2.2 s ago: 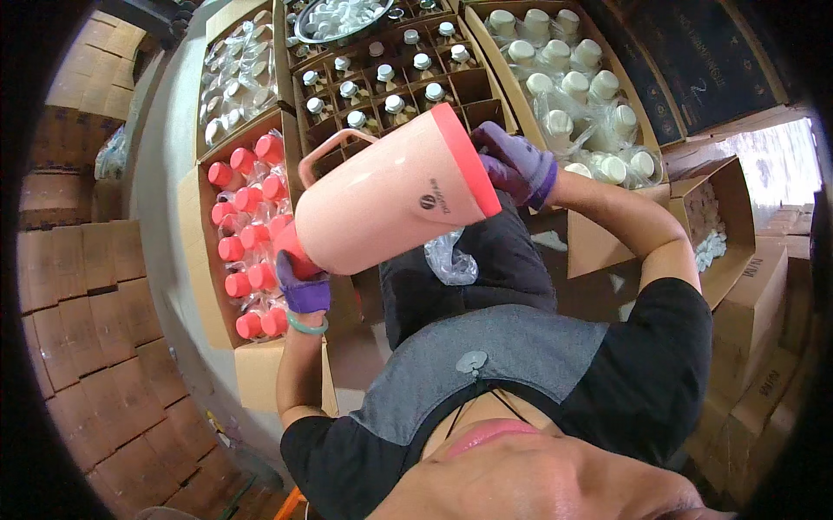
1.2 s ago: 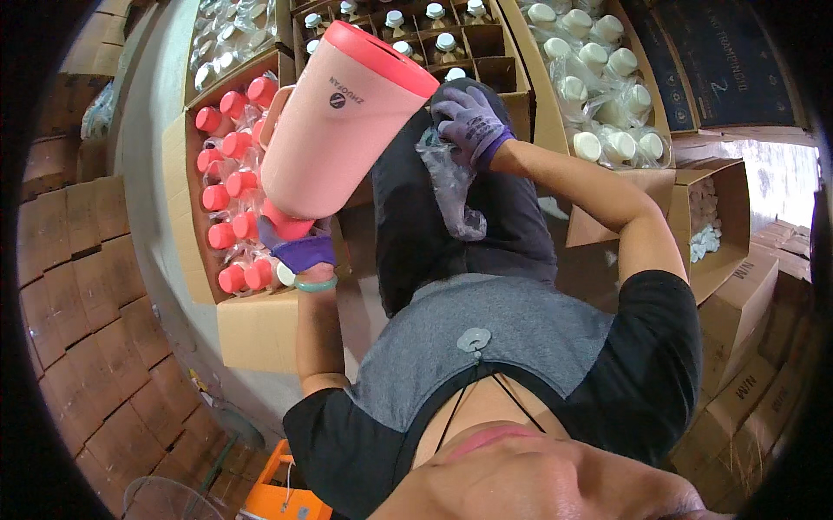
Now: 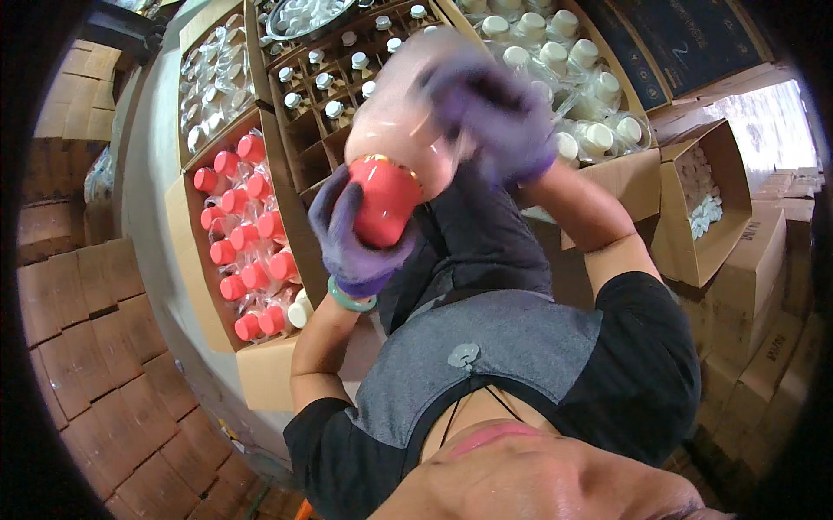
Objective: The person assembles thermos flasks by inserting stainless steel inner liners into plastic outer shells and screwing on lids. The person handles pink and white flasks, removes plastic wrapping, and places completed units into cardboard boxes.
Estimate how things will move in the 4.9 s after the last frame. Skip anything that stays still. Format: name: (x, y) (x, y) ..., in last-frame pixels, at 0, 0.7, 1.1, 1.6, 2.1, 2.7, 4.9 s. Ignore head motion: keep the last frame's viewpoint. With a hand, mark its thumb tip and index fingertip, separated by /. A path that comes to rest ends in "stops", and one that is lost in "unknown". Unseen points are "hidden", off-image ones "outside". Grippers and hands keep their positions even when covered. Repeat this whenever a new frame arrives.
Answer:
pink thermos flask: (404, 143) (530, 98) (594, 82) (572, 88) stops
clear plastic bag: (429, 91) (545, 105) (592, 87) (571, 92) (564, 99) stops
white thermos flask shell: (531, 95) (531, 95) (531, 95) (531, 95) (544, 90) (318, 131) (366, 171)
clear plastic bag: (542, 102) (542, 102) (542, 102) (542, 102) (544, 102) (331, 123) (393, 220)
left hand: (403, 218)/(350, 183) (427, 184)/(402, 116) (400, 199)/(393, 155) (397, 217)/(391, 183) (389, 213)/(381, 179) (387, 193)/(292, 136) (270, 229)/(274, 210)
right hand: (453, 106)/(455, 80) (546, 94)/(549, 83) (600, 97)/(604, 93) (576, 105)/(582, 97) (558, 129)/(564, 117) (429, 162)/(427, 132) (454, 157)/(414, 81)

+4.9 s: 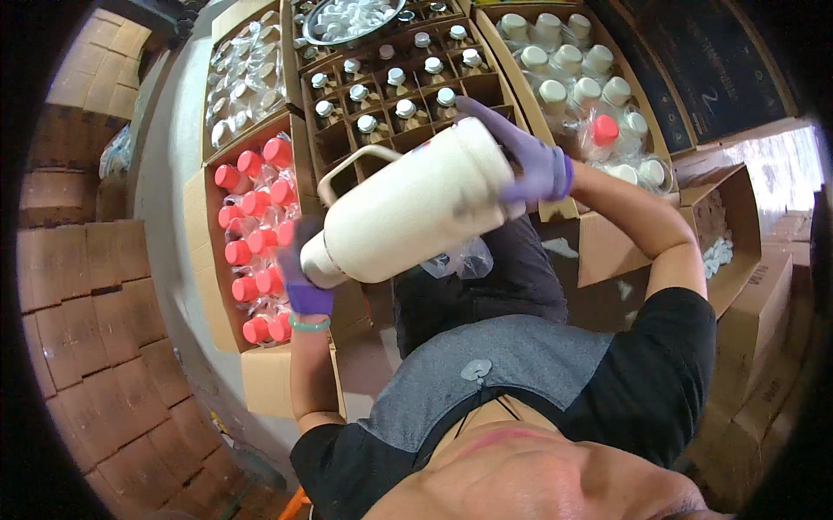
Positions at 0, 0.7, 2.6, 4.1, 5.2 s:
white thermos flask shell: (410, 205) (476, 244) (476, 244) (476, 244) (422, 212)
white round screw-on base cap: (492, 162) (421, 180) (449, 127) (469, 109) (479, 110)
silver inner liner: hidden hidden hidden (331, 115) (574, 122)
left hand: (298, 245)/(303, 225) (383, 198)/(387, 171) (431, 164)/(446, 131) (281, 159)/(295, 161) (386, 280)/(359, 239)
right hand: (498, 201)/(465, 117) (455, 235)/(422, 111) (482, 80)/(419, 97) (459, 122)/(449, 93) (610, 143)/(606, 118)

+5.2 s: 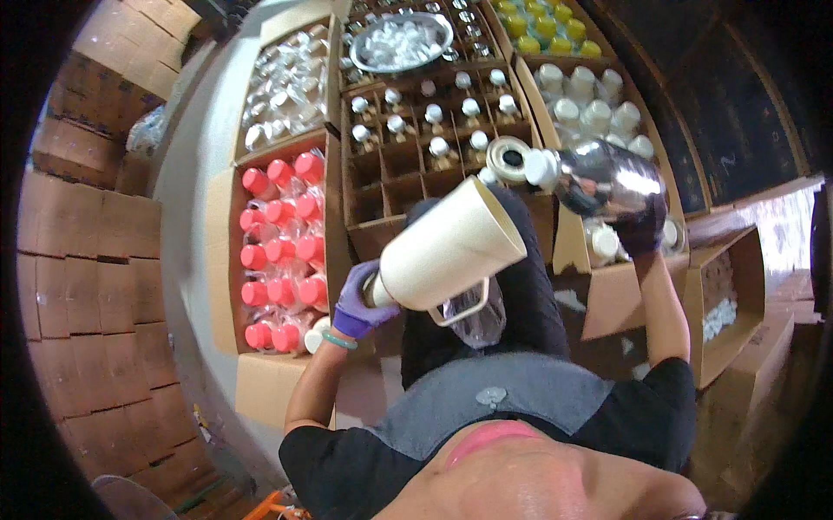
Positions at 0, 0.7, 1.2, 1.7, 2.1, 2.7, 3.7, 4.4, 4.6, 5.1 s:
white thermos flask shell: (445, 250) (458, 259) (455, 254) (460, 265) (433, 244) (414, 246) (448, 257) (467, 242) (465, 244) (441, 241)
white round screw-on base cap: (509, 160) (509, 160) (509, 160) (509, 160) (500, 154) (486, 148) (524, 244) (532, 221) (526, 225) (501, 237)
silver inner liner: (599, 181) (528, 232) (506, 231) (486, 230) (472, 230) (436, 228) hidden hidden hidden hidden
left hand: (400, 308)/(381, 266) (405, 304)/(360, 243) (379, 287)/(363, 245) (387, 286)/(365, 247) (343, 262)/(361, 248) (356, 269)/(358, 258) (342, 261)/(363, 249) (420, 275)/(397, 229) (412, 248)/(404, 222) (380, 217)/(393, 212)
right hand: (629, 204)/(628, 180) (515, 255)/(514, 225) (516, 264)/(508, 210) (519, 265)/(516, 248) (507, 149)/(500, 154) (494, 164)/(490, 104) (536, 294)/(508, 193) (523, 219)/(513, 179) (526, 244)/(518, 172) (520, 279)/(481, 219)

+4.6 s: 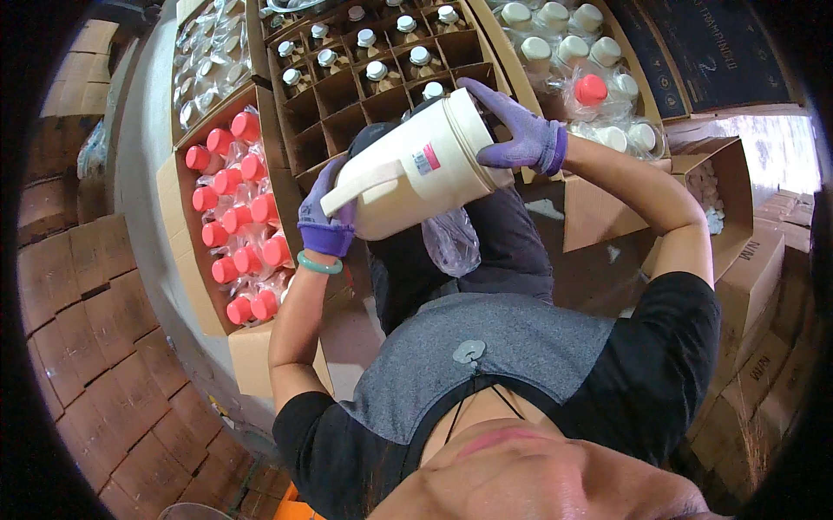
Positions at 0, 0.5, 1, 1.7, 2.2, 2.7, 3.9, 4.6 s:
white thermos flask shell: (414, 169) (385, 171) (402, 155) (399, 173) (401, 172) (402, 176) (405, 175) (387, 182)
white round screw-on base cap: (482, 138) (449, 156) (469, 111) (528, 139) (527, 153) (521, 145) (518, 147) (474, 141)
left hand: (355, 185)/(343, 158) (322, 158)/(335, 150) (329, 163)/(333, 150) (243, 271)/(240, 189) (252, 190)/(300, 165) (281, 219)/(291, 179) (308, 203)/(306, 176) (292, 227)/(306, 203)
right hand: (482, 159)/(462, 80) (478, 201)/(411, 140) (459, 114)/(440, 58) (532, 170)/(493, 82) (528, 225)/(539, 111) (530, 152)/(491, 97) (522, 195)/(500, 92) (484, 153)/(468, 111)

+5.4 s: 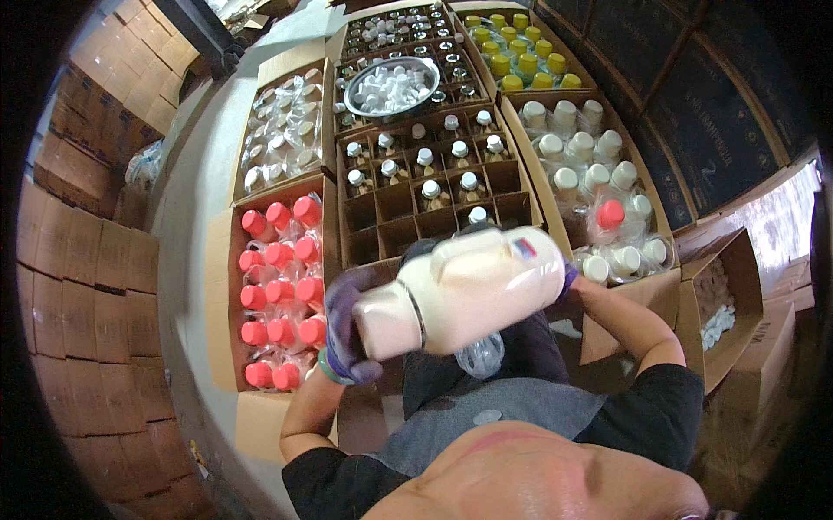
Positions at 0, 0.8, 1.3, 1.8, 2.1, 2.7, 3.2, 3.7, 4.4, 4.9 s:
white thermos flask shell: (462, 291) (464, 268) (471, 273) (460, 275) (447, 277) (451, 283) (461, 292) (449, 303) stops
white round screw-on base cap: (549, 264) (556, 249) (561, 256) (548, 255) (524, 257) (530, 261) (545, 266) (524, 286) (553, 285) (538, 273)
left hand: (387, 368)/(354, 287) (338, 273)/(368, 269) (337, 283)/(377, 272) (353, 303)/(356, 266) (335, 290)/(361, 275) (346, 303)/(366, 288) (374, 356)/(345, 282) (364, 309)/(364, 295) (329, 303)/(362, 284) (367, 359)/(338, 298)
right hand: (526, 266)/(513, 239) (537, 248)/(545, 205) (540, 264)/(542, 224) (536, 255)/(539, 229) (540, 269)/(534, 252) (523, 256)/(519, 245) (533, 266)/(525, 262) (530, 297)/(526, 269) (541, 303)/(534, 275) (528, 307)/(516, 279)

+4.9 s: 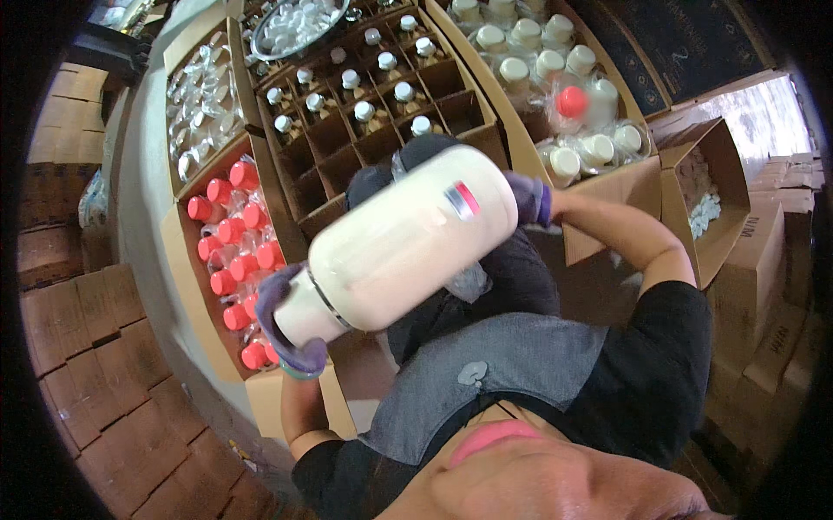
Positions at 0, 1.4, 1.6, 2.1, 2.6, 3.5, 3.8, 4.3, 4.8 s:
white thermos flask shell: (401, 244) (399, 225) (399, 225) (399, 225) (397, 244) (312, 136) (230, 279) (277, 352) hidden
clear plastic bag: (467, 282) (349, 56) (359, 73) (362, 158) (431, 194) (327, 87) (247, 244) (278, 356) hidden
white round screw-on base cap: (492, 186) (355, 164) (355, 164) (355, 164) (332, 195) hidden hidden hidden hidden
pink thermos flask in plastic wrap: (280, 356) (280, 356) (280, 356) (280, 356) (280, 356) (288, 355) (253, 389) (289, 455) (235, 367)
left hand: (323, 336)/(275, 278) (302, 68)/(293, 56) (297, 114)/(296, 102) (367, 235)/(365, 235) (435, 353)/(439, 341) (275, 351)/(276, 346) (229, 443)/(228, 437) (236, 497)/(237, 484) (202, 388)/(207, 378)
right hand: (492, 219)/(472, 191) (359, 7)/(357, 17) (388, 85)/(388, 82) (457, 169)/(454, 167) (519, 235)/(495, 227) (362, 89)/(353, 80) (257, 240)/(255, 228) (287, 325)/(278, 316) (278, 336)/(258, 318)

